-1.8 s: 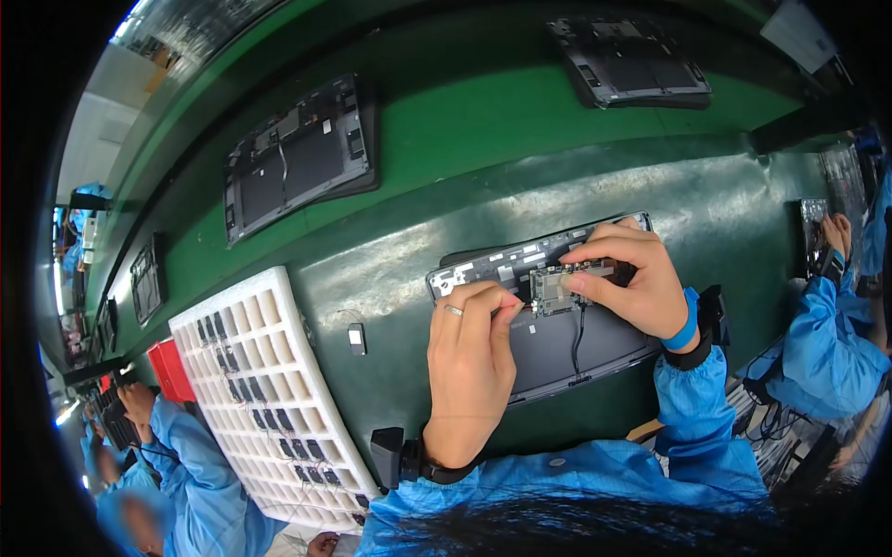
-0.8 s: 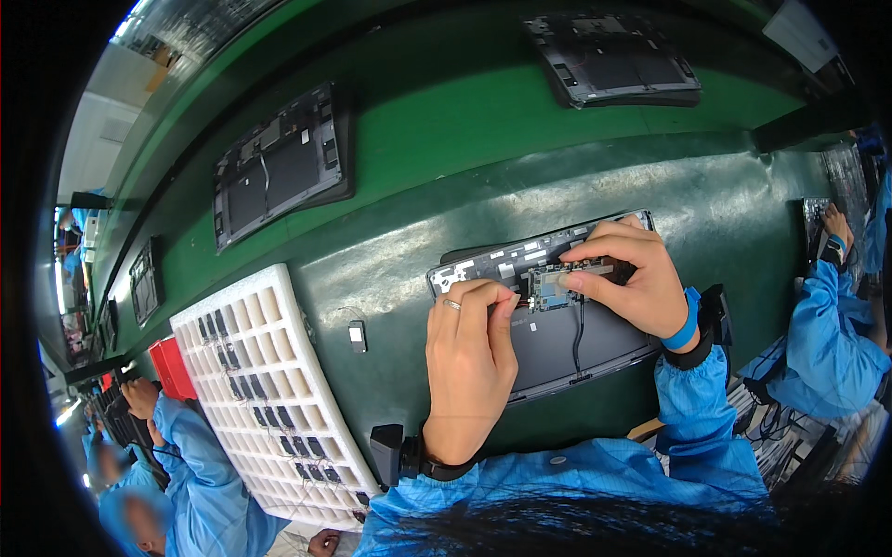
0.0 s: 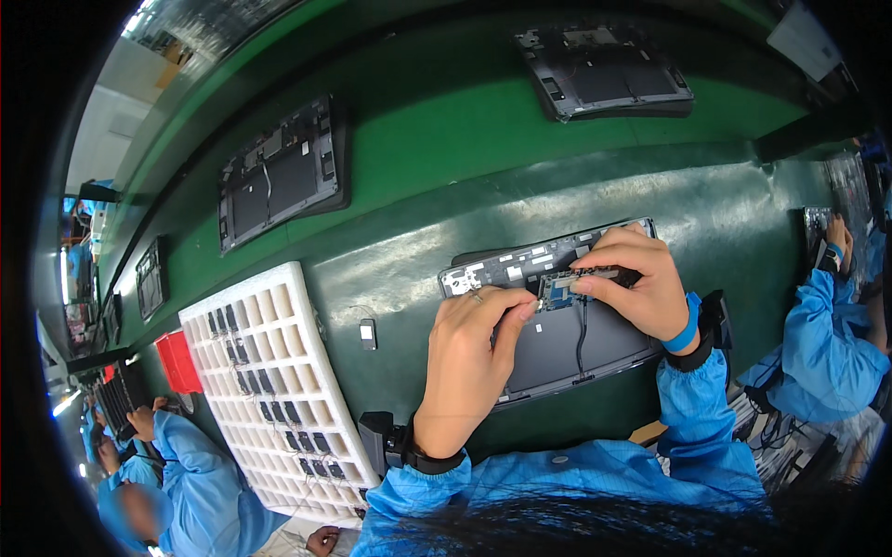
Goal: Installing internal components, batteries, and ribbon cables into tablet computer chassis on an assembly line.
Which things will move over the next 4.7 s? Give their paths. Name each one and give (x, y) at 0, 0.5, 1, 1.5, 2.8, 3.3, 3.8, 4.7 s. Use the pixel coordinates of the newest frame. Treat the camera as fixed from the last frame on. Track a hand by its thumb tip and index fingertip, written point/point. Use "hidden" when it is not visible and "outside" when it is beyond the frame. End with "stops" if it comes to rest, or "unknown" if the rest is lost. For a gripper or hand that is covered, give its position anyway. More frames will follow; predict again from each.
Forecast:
dark gray tablet chassis: (553, 319) (553, 319) (553, 319) (557, 312) (560, 317) (565, 321) (558, 318) (568, 306)
circuit board with metal shields: (574, 287) (593, 284) (586, 302) (605, 282) (589, 273) (588, 273) (583, 270) (603, 264)
small black wired speaker: hidden hidden hidden hidden hidden hidden (472, 315) (489, 310)
left hand: (524, 306)/(525, 293) (537, 303)/(539, 300) (570, 309)/(569, 295) (568, 308)/(565, 294) (533, 303)/(523, 276) (535, 312)/(527, 286) (534, 330)/(563, 294) (549, 332)/(572, 292)
right hand: (579, 287)/(578, 265) (590, 287)/(586, 265) (603, 297)/(609, 260) (619, 282)/(646, 230) (615, 274)/(610, 233) (613, 278)/(612, 240) (603, 275)/(591, 227) (587, 337)/(600, 329)

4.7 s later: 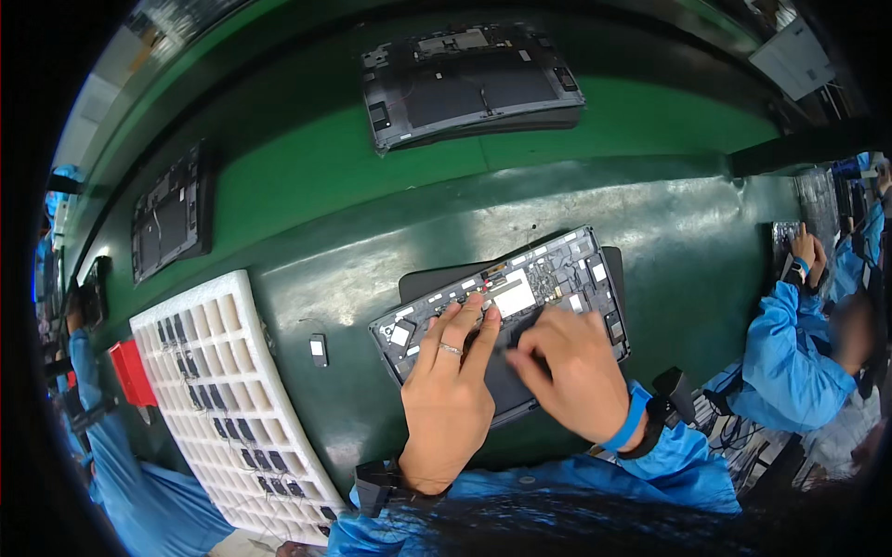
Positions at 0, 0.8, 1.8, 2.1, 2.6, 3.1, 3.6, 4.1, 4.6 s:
dark gray tablet chassis: (502, 324) (502, 311) (495, 355) (489, 368) (352, 92) (256, 92) stops
dark gray tablet chassis: (471, 82) (471, 82) (471, 82) (390, 90) (658, 157) (496, 309) (485, 321) stops
circuit board with metal shields: (510, 292) (511, 277) (491, 320) (485, 332) (337, 63) (257, 53) stops
circuit board with metal shields: (459, 43) (459, 43) (459, 43) (376, 55) (671, 101) (488, 270) (482, 282) stops
small black wired speaker: (319, 350) (319, 350) (319, 350) (319, 350) (327, 356) (335, 362) (345, 369) (464, 462) (456, 429)
left hand: (469, 359)/(494, 315) (483, 372)/(497, 335) (554, 381)/(513, 312) (536, 393)/(528, 319) (422, 167)/(403, 91) (340, 341)/(303, 324) (353, 359)/(340, 354) (508, 428)/(509, 412) (507, 409)/(498, 390)
right hand: (515, 364)/(529, 355) (582, 317)/(567, 285) (549, 168)/(539, 165) (444, 102)/(498, 85) (728, 228)/(719, 199) (587, 318)/(599, 278) (639, 323)/(652, 276) (544, 409)/(518, 396) (513, 382)/(505, 380)

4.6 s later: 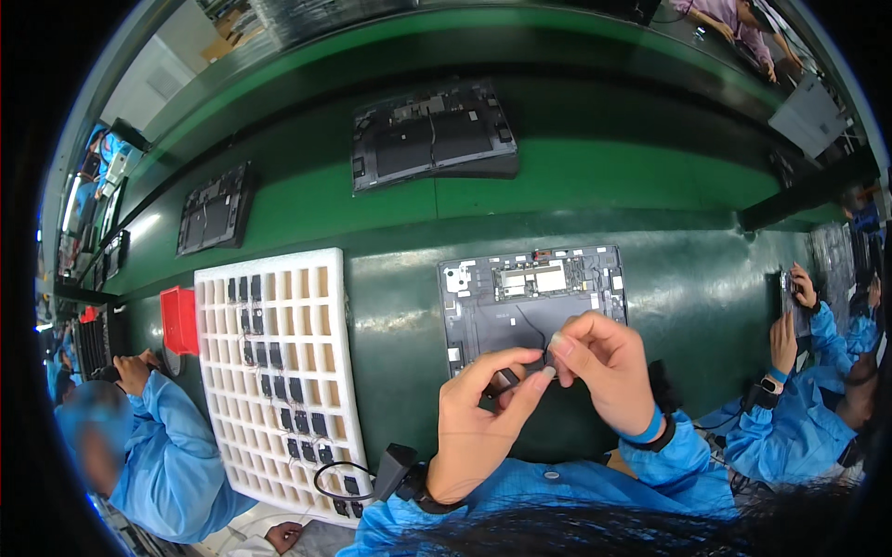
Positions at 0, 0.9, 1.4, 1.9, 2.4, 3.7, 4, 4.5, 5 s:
circuit board with metal shields: (537, 278) (529, 283) (530, 282) (531, 281) (532, 282) (535, 282) (531, 286) (558, 296) (555, 307)
small black wired speaker: (502, 384) (467, 329) (447, 312) (452, 312) (453, 313) (463, 312) (466, 310) (477, 315) (485, 327)
left hand: (541, 376)/(537, 360) (490, 313)/(491, 310) (471, 295)/(470, 295) (474, 292)/(471, 294) (475, 295)/(472, 296) (482, 293)/(478, 296) (484, 293)/(480, 295) (498, 304)/(498, 302) (511, 320)/(509, 319)
right hand: (550, 350)/(543, 352) (547, 273)/(549, 248) (542, 264)/(544, 259) (548, 257)/(550, 249) (560, 283)/(572, 259) (578, 262)/(592, 261) (568, 279)/(576, 275) (565, 304)/(568, 269) (563, 310)/(567, 279)

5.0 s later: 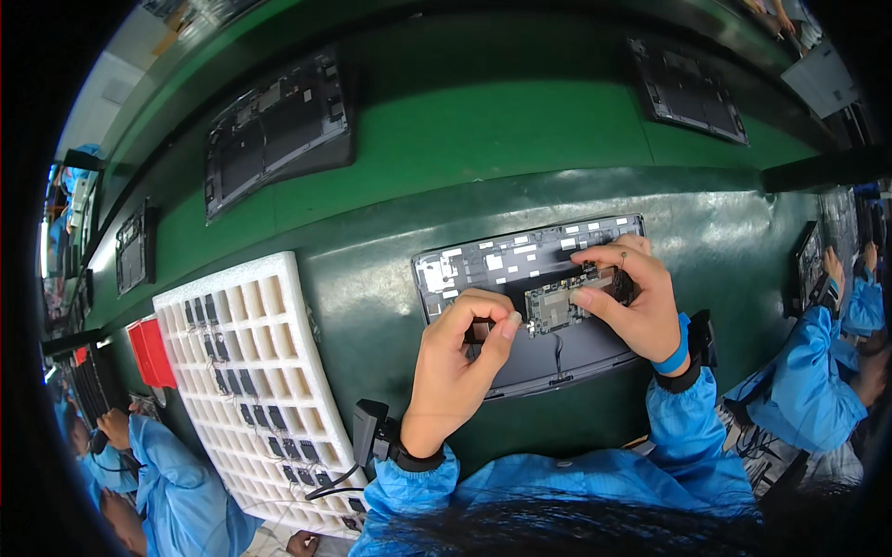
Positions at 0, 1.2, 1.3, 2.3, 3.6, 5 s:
circuit board with metal shields: (566, 302) (567, 297) (567, 297) (574, 292) (582, 317) (568, 269)
right hand: (573, 300)/(576, 261) (571, 298)/(576, 258) (571, 298)/(576, 258) (572, 298)/(580, 259) (577, 314)/(585, 281) (596, 284)/(596, 246)

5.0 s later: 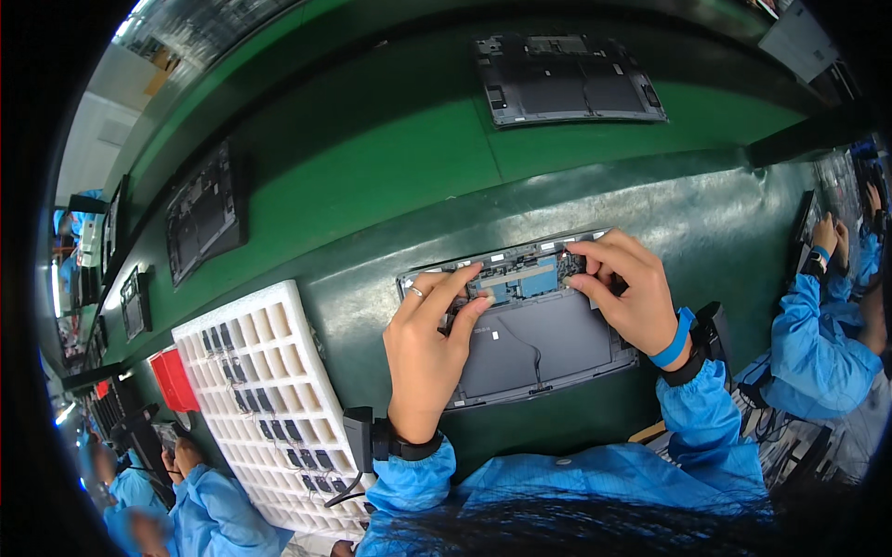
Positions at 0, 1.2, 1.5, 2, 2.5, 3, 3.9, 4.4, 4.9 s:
dark gray tablet chassis: (519, 323) (520, 325) (520, 327) (514, 312) (514, 306) (515, 336) (286, 186) stops
dark gray tablet chassis: (567, 79) (567, 79) (567, 79) (567, 79) (567, 79) (489, 85) (593, 270) (542, 320) (547, 314)
circuit board with metal shields: (524, 278) (520, 267) (526, 270) (529, 261) (525, 262) (508, 306) (270, 157) stops
circuit board with metal shields: (562, 46) (562, 46) (562, 46) (562, 46) (562, 46) (485, 49) (594, 223) (544, 273) (548, 274)
small black wired speaker: hidden hidden hidden hidden hidden hidden hidden (300, 417) (322, 409)
left hand: (482, 303)/(471, 266) (541, 342)/(533, 293) (539, 347)/(534, 298) (536, 362)/(525, 312) (540, 360)/(535, 320) (583, 396)/(596, 350) (438, 255)/(419, 205) (300, 418)/(296, 416) (282, 411)/(287, 406)
right hand: (577, 284)/(571, 248) (559, 295)/(552, 250) (544, 260)/(547, 237) (581, 310)/(595, 293) (574, 310)/(589, 262) (563, 92)/(604, 92) (681, 294)/(692, 257) (628, 322)/(647, 277) (628, 327)/(645, 285)

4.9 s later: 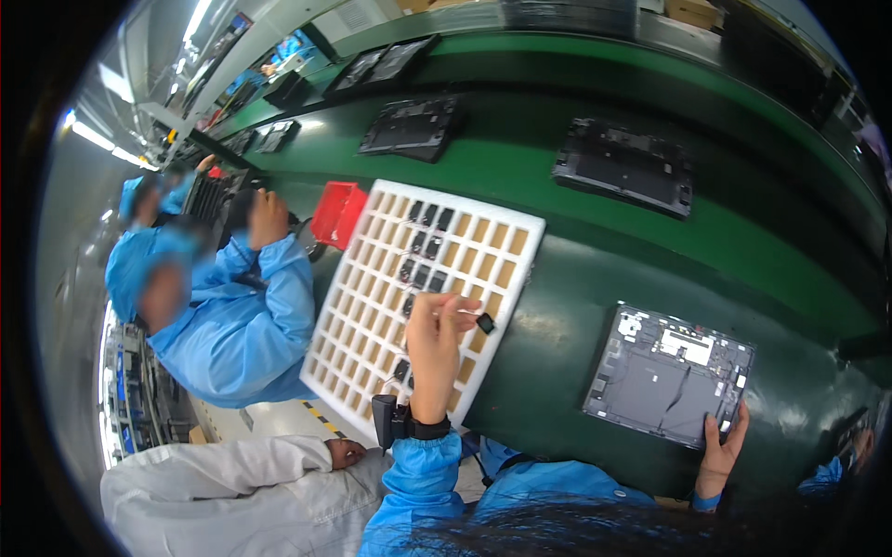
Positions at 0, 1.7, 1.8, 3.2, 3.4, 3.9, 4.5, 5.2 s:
small black wired speaker: (485, 323) (614, 376) (614, 372) (625, 367) (623, 368) (623, 368) (623, 366) hidden
left hand: (451, 300)/(455, 301) (650, 370)/(649, 369) (650, 366)/(647, 366) (657, 361)/(654, 360) (656, 361)/(653, 361) (653, 362)/(651, 362) (652, 357)/(651, 356) (651, 358)/(652, 355)
right hand: (714, 419)/(737, 398) (715, 354)/(728, 344) (719, 350)/(731, 340) (703, 368)/(708, 346) stops

